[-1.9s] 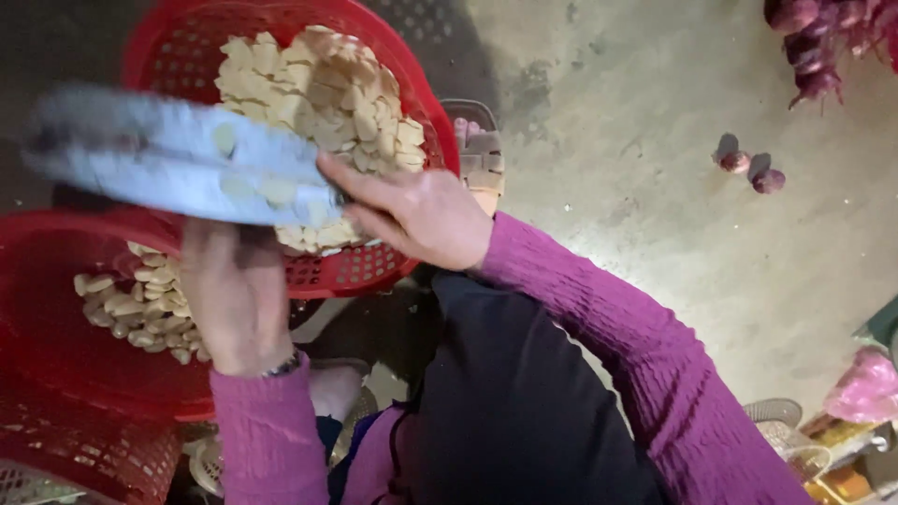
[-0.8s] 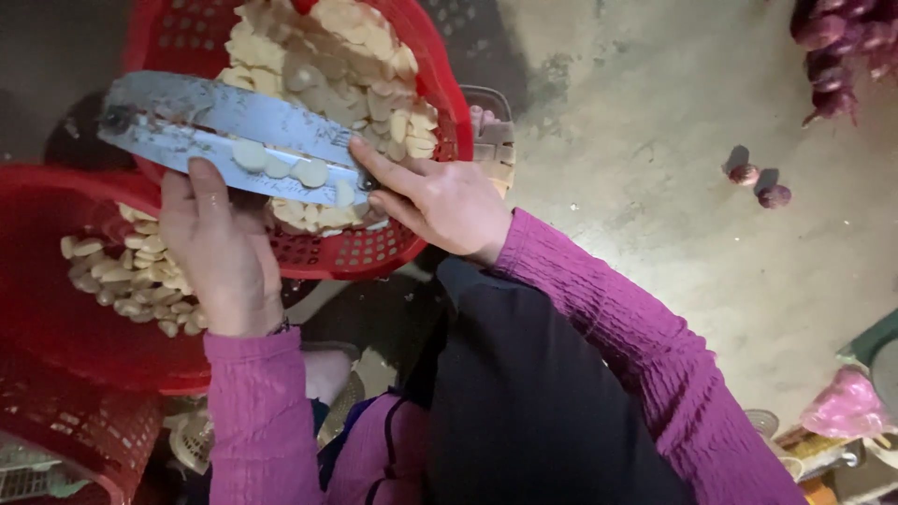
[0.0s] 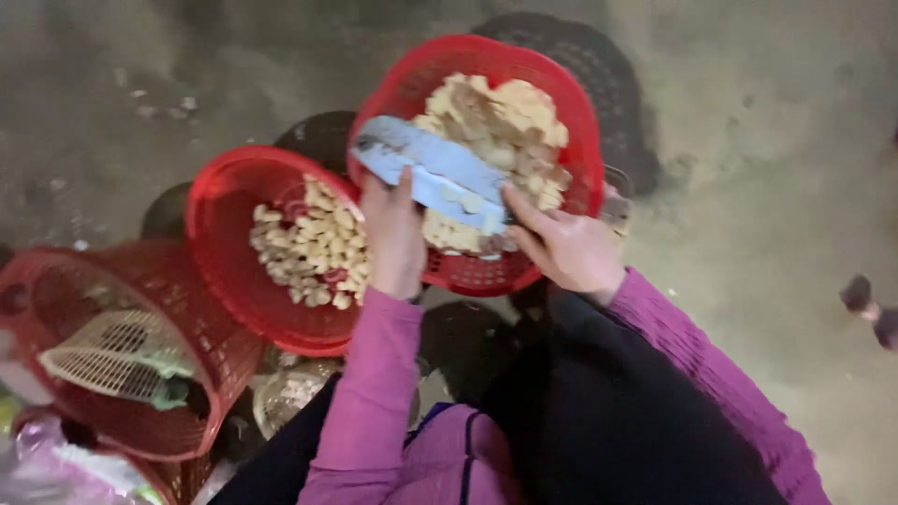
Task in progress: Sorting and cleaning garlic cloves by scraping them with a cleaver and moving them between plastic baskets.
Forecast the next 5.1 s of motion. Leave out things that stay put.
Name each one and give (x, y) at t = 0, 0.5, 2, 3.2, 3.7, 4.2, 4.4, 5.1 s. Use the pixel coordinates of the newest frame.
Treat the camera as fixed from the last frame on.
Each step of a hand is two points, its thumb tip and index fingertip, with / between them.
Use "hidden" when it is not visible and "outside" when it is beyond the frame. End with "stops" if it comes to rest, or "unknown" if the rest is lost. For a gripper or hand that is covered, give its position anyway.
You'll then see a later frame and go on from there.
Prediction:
wide slotted metal slicing knife: (432, 174) (474, 134) (441, 135) (446, 152) (452, 158) (450, 159) (448, 166) (461, 144)
left hand: (409, 168)/(381, 146) (326, 192)/(310, 190) (430, 195)/(426, 179) (385, 159)/(420, 140) (417, 166)/(398, 152) (405, 157)/(400, 148) (411, 153)/(391, 133) (421, 184)/(405, 154)
right hand: (513, 237)/(503, 197) (540, 216)/(527, 178) (527, 222)/(516, 179) (531, 215)/(518, 171) (529, 217)/(519, 172) (527, 219)/(517, 177) (526, 221)/(516, 179) (536, 217)/(528, 175)

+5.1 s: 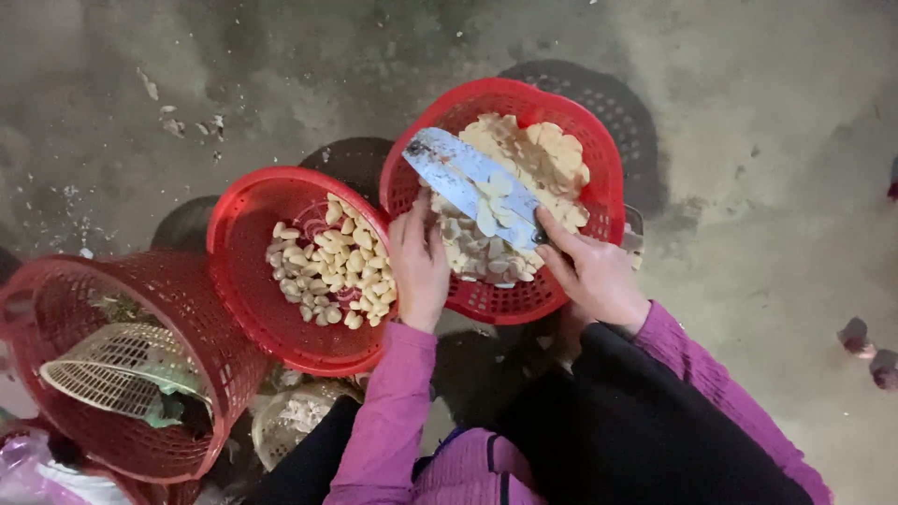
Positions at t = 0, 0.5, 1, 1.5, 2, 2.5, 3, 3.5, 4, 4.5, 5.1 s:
wide slotted metal slicing knife: (473, 187) (475, 189) (439, 204) (445, 204) (452, 193) (461, 189) (461, 194) (463, 200) (464, 196) (439, 206) (456, 191)
left hand: (432, 222)/(419, 193) (342, 221)/(330, 212) (424, 206)/(423, 197) (442, 214)/(441, 198) (447, 207)/(443, 198) (437, 189)/(438, 187) (431, 187)/(425, 186) (430, 201)/(402, 172) (339, 206)/(324, 199) (417, 209)/(412, 200) (446, 214)/(446, 205)
right hand: (541, 258)/(535, 218) (547, 258)/(537, 215) (520, 265)/(508, 225) (527, 263)/(515, 222) (532, 257)/(521, 216) (532, 251)/(523, 210) (531, 254)/(523, 214) (533, 260)/(525, 221) (535, 258)/(527, 217) (519, 262)/(508, 222) (531, 255)/(521, 215)

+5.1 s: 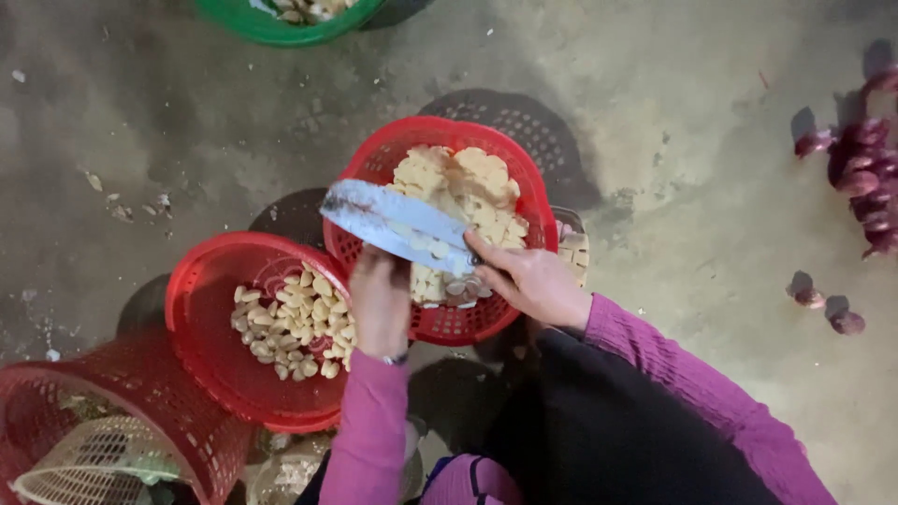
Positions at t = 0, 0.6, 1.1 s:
left hand: (396, 249)/(394, 240) (352, 227)/(381, 206) (365, 229)/(365, 217)

